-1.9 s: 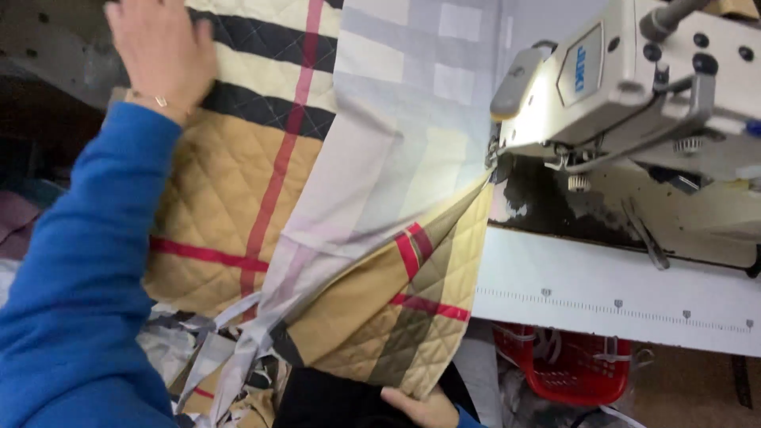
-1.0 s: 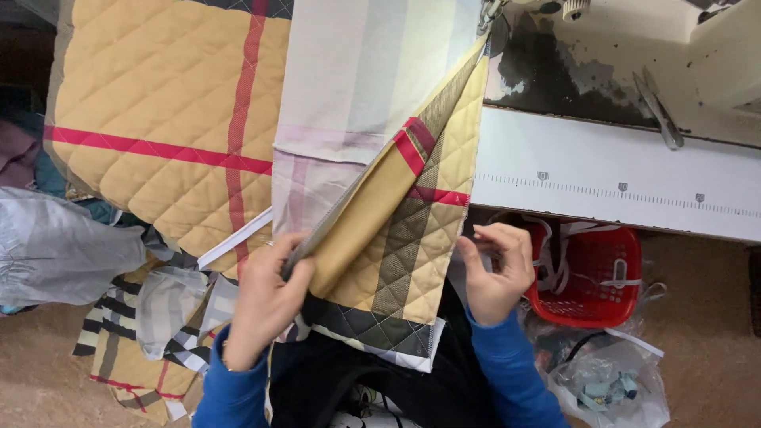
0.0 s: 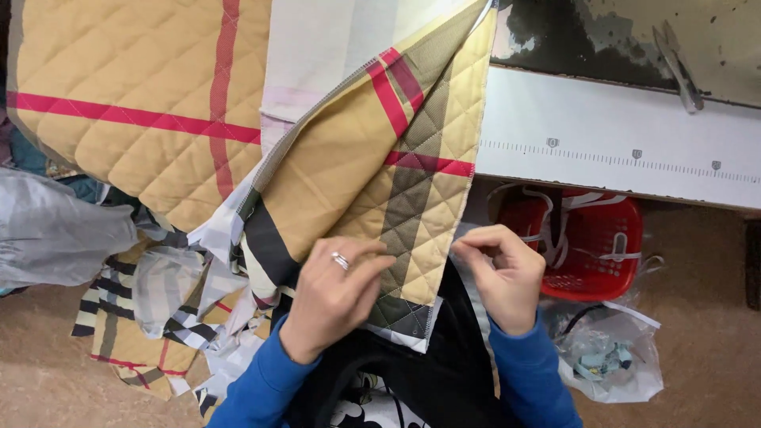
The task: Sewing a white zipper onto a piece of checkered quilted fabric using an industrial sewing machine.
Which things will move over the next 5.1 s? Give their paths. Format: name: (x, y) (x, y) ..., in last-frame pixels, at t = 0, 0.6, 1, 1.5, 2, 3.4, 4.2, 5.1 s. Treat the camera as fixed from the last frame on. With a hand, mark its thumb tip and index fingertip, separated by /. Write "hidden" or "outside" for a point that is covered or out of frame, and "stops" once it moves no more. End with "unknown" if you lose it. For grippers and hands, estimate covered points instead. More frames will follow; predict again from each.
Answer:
checkered quilted fabric panel: (208, 101) (214, 117) (217, 117) (219, 126) (219, 134) (223, 160) stops
thin checkered fabric strip with pale reverse: (327, 101) (327, 101) (327, 101) (327, 101) (327, 101) (309, 149) (316, 151) (291, 196)
left hand: (377, 264)/(389, 259) (426, 344)/(428, 330) (421, 343)/(420, 331) (420, 343)/(418, 330) (420, 349)/(422, 328) (212, 234)/(207, 228) (237, 284)/(233, 275) (213, 395)/(214, 400)
right hand: (457, 242)/(466, 245) (471, 263)/(475, 272) (447, 244)/(447, 250) (495, 358)/(497, 380) (426, 296)/(427, 299) (581, 408)/(584, 403) (292, 267)/(284, 252) (285, 299)/(282, 288)

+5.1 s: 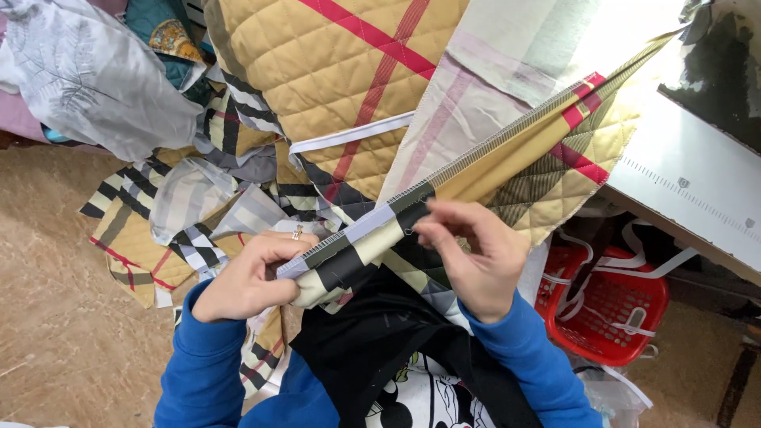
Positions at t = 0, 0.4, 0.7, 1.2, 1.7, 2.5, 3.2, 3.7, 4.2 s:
thin checkered fabric strip with pale reverse: (499, 119) (496, 126) (492, 129) (486, 126) (472, 120) (455, 123) (450, 147) (439, 165) (448, 152)
left hand: (301, 290)/(305, 293) (296, 299)/(300, 304) (295, 309)/(289, 315) (290, 321)/(263, 321) (287, 327)/(257, 324) (278, 330)/(251, 322) (281, 338)/(254, 336) (285, 350)/(260, 350) (281, 318)/(255, 322)
right hand: (422, 221)/(429, 208) (482, 191)/(481, 198) (404, 241)/(402, 242) (442, 221)/(437, 232) (365, 242)/(363, 244) (346, 286)/(346, 288) (314, 292)/(314, 299) (279, 328)/(278, 332) (379, 296)/(384, 309)

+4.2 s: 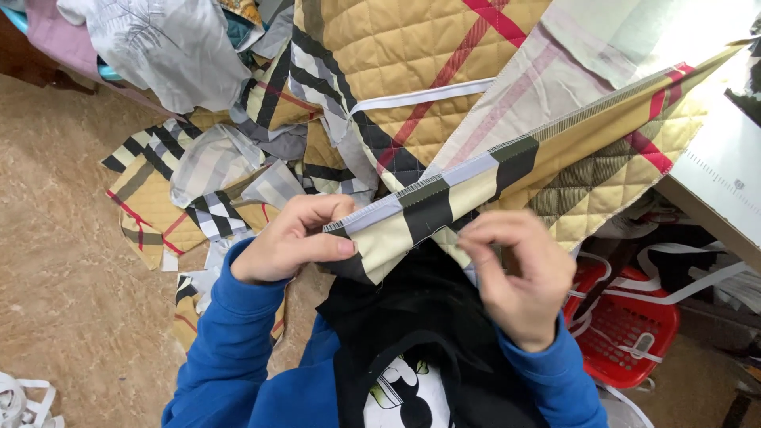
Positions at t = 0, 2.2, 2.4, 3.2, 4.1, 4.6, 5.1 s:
checkered quilted fabric panel: (428, 65) (428, 65) (428, 65) (453, 107) (472, 96) outside outside
thin checkered fabric strip with pale reverse: (565, 83) hidden outside outside outside (564, 79) (584, 80)
white zipper tape: (422, 95) hidden (452, 87) (633, 217) (626, 207) (624, 201) (635, 199)
right hand: (460, 228)/(466, 240) (675, 412)/(682, 411) (648, 303)/(669, 292) (573, 276)/(569, 255) (591, 278)/(586, 264) (588, 274)/(590, 265) (620, 278)/(593, 263)

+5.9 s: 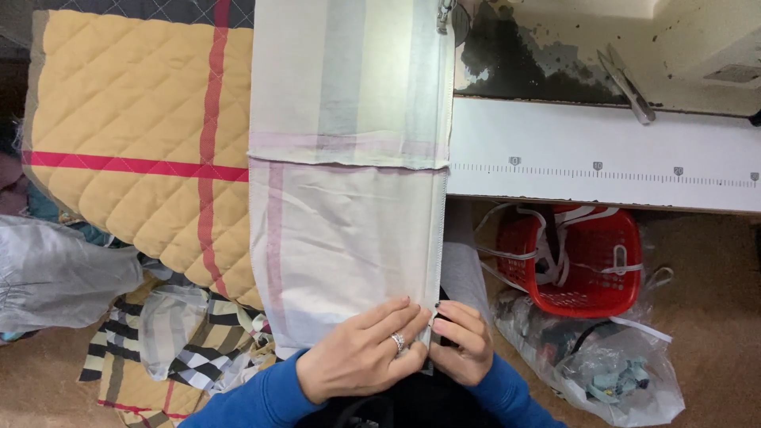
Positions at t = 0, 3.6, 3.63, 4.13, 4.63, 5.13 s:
checkered quilted fabric panel: (190, 143) (203, 11) (197, 17) (172, 126) stops
thin checkered fabric strip with pale reverse: (351, 172) (352, 2) (341, 2) (342, 107) stops
white zipper tape: hidden hidden hidden (432, 213) (414, 215) (417, 224)
left hand: (420, 353)/(420, 344) outside outside (417, 264)/(420, 250) (390, 266)/(410, 292) (407, 259)/(406, 241)
right hand: (426, 338)/(437, 331) (418, 195)/(419, 171) (407, 203)/(414, 188) (408, 337)/(398, 334) (440, 183)/(452, 170) (461, 267)/(466, 272)

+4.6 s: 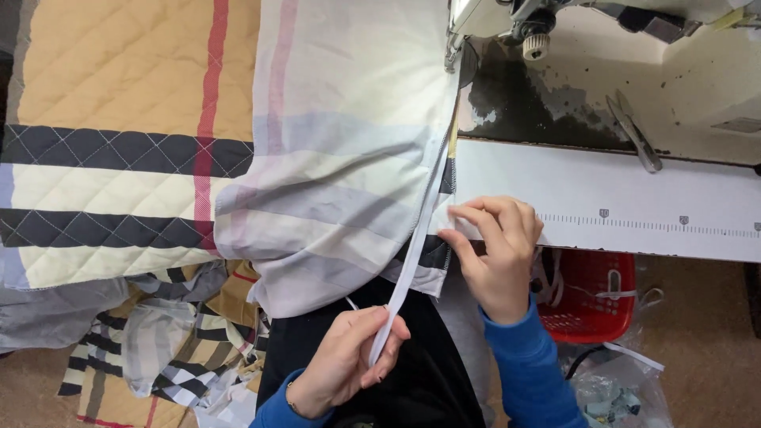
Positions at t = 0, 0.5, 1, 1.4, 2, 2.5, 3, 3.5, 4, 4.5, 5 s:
thin checkered fabric strip with pale reverse: (345, 143) (345, 143) (335, 167) (333, 171) (333, 171) (339, 160) (314, 137) (314, 137) (288, 147) (284, 168) (285, 183)
white zipper tape: (413, 256) (417, 261) (419, 259) (429, 239) (425, 236) (439, 226) (472, 187) stops
left hand: (386, 309)/(407, 338) (404, 299)/(403, 275) (369, 280)/(376, 268) (375, 298)/(385, 290) (385, 315)/(367, 327) (286, 297)/(278, 278) (250, 274)/(244, 256) (244, 293)/(253, 291) (225, 321)/(232, 333) (215, 337)/(223, 362) (214, 339)/(224, 362)
right hand: (441, 225)/(453, 212) (462, 320)/(467, 322) outside (388, 301)/(394, 304) (577, 325)/(584, 327) (407, 268)/(415, 253) (330, 218)/(338, 205) (313, 188)/(321, 192) (384, 244)/(386, 254) (296, 272)/(290, 282) (304, 308)/(309, 310)

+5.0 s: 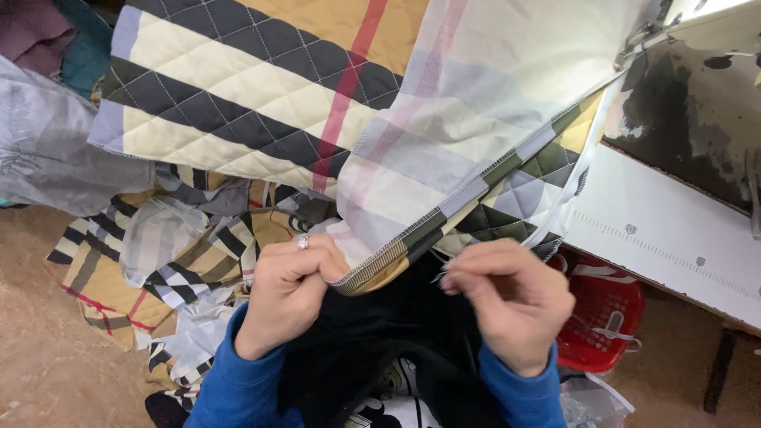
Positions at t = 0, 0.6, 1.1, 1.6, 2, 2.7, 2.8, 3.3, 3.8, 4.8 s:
checkered quilted fabric panel: (279, 83) (279, 83) (279, 83) (279, 83) (279, 83) (279, 83) (279, 83) (279, 83) (300, 100) (332, 104)
thin checkered fabric strip with pale reverse: (470, 131) (458, 143) (432, 170) (415, 184) (409, 192) (434, 128) stops
white zipper tape: (568, 196) (568, 196) (568, 196) (568, 196) (568, 196) (495, 217) (499, 203) (488, 220) (504, 244) (503, 239)
left hand: (324, 263)/(336, 290) (278, 292)/(299, 303) (250, 344)/(270, 351) (218, 376)/(233, 388) (205, 384)/(234, 391) (434, 272)/(447, 254) (451, 262)/(460, 245) (477, 309)/(481, 307) (494, 344)/(504, 337) (508, 336)/(504, 342)
right hand: (451, 265)/(456, 268) (469, 283)/(471, 285) (294, 337)/(289, 334) (312, 364)/(309, 363) (426, 321)/(419, 337) outside outside (602, 361)/(614, 356) (466, 254)/(469, 256) (589, 362)/(608, 360)

